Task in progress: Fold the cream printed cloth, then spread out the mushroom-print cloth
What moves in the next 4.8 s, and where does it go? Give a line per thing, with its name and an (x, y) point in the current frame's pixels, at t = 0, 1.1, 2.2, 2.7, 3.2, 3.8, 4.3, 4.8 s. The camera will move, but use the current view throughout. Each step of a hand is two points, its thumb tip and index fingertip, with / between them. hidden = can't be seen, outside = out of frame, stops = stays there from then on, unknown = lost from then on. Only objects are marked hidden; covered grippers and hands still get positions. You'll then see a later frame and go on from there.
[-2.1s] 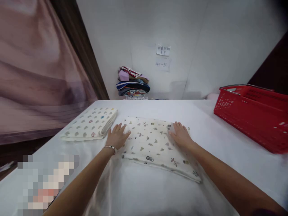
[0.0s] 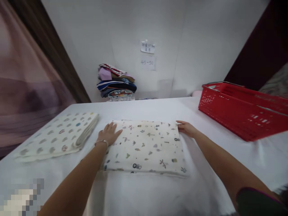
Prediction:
cream printed cloth: (144, 146) (144, 146) (144, 146) (144, 146) (144, 146) (144, 146) (150, 151) (153, 149)
left hand: (121, 130)/(116, 125) (130, 128)/(128, 122) (121, 128)/(116, 123) (99, 131)/(98, 129) (104, 157)/(100, 148) (163, 175)/(171, 168) (100, 159)/(95, 154) (103, 148)/(97, 145)
right hand: (177, 127)/(176, 122) (170, 121)/(167, 117) (147, 134)/(147, 127) (152, 133)/(152, 126) (190, 143)/(191, 136) (178, 127)/(181, 123) (171, 127)/(172, 126) (177, 127)/(177, 125)

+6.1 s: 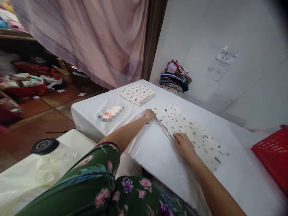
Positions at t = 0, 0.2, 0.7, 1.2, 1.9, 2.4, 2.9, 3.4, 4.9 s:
cream printed cloth: (189, 133) (189, 133) (188, 132) (189, 132) (190, 131) (186, 129) (185, 127) (186, 127) (183, 127)
left hand: (156, 115)/(154, 114) (155, 112)/(155, 112) (154, 111)/(151, 110) (159, 111)/(154, 112) (159, 110)/(156, 108) (157, 110)/(154, 108) (154, 111)/(153, 108) stops
right hand: (175, 139)/(173, 136) (169, 133)/(168, 131) (165, 126)/(165, 128) (162, 124)/(162, 125) (160, 119)/(161, 118) (156, 111)/(158, 110) (157, 110)/(157, 110) (156, 111)/(155, 110) (157, 114)/(159, 110)

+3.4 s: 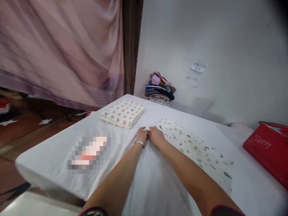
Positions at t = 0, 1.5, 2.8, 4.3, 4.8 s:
cream printed cloth: (191, 147) (187, 147) (182, 145) (185, 147) (187, 148)
left hand: (149, 131)/(146, 127) (147, 131)/(145, 128) (146, 129)/(143, 124) (170, 147)/(169, 143) (162, 143)/(164, 143)
right hand: (152, 132)/(150, 131) (154, 136)/(154, 129) (185, 144)/(188, 138) (244, 204)/(236, 196) (235, 212)/(224, 200)

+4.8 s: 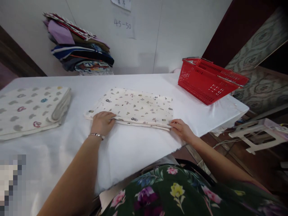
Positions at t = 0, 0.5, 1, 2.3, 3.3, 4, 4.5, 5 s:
left hand: (113, 119)/(116, 117) (109, 119)/(113, 115) (96, 120)/(101, 115) (101, 117)/(100, 113) stops
right hand: (173, 128)/(168, 125) (171, 131)/(166, 128) (170, 132)/(167, 130) (139, 133)/(135, 118) (115, 138)/(111, 125) (111, 97)/(113, 92) (109, 96)/(110, 91) (116, 95)/(117, 90)

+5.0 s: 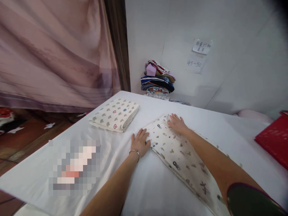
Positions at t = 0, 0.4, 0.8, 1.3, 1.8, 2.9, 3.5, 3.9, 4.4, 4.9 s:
cream printed cloth: (184, 153) (184, 153) (184, 153) (184, 153) (184, 153) (187, 147) (188, 149) stops
left hand: (149, 141)/(149, 135) (148, 140)/(148, 134) (148, 138)/(148, 133) (152, 138)/(152, 131) (202, 199)/(215, 197) (209, 189)/(221, 187) (212, 205)/(222, 207) outside (232, 215)/outside (236, 214)/outside
right hand: (168, 123)/(170, 117) (181, 129)/(182, 124) unknown

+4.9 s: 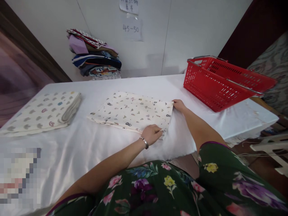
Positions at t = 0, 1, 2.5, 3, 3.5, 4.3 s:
cream printed cloth: (134, 112) (135, 112) (125, 107) (117, 112) (127, 114) (121, 115)
left hand: (161, 132)/(162, 135) (160, 136)/(161, 135) (109, 112)/(112, 110) (98, 114)/(100, 113) unknown
right hand: (173, 105)/(170, 104) (173, 104)/(170, 103) (140, 78)/(139, 79) unknown

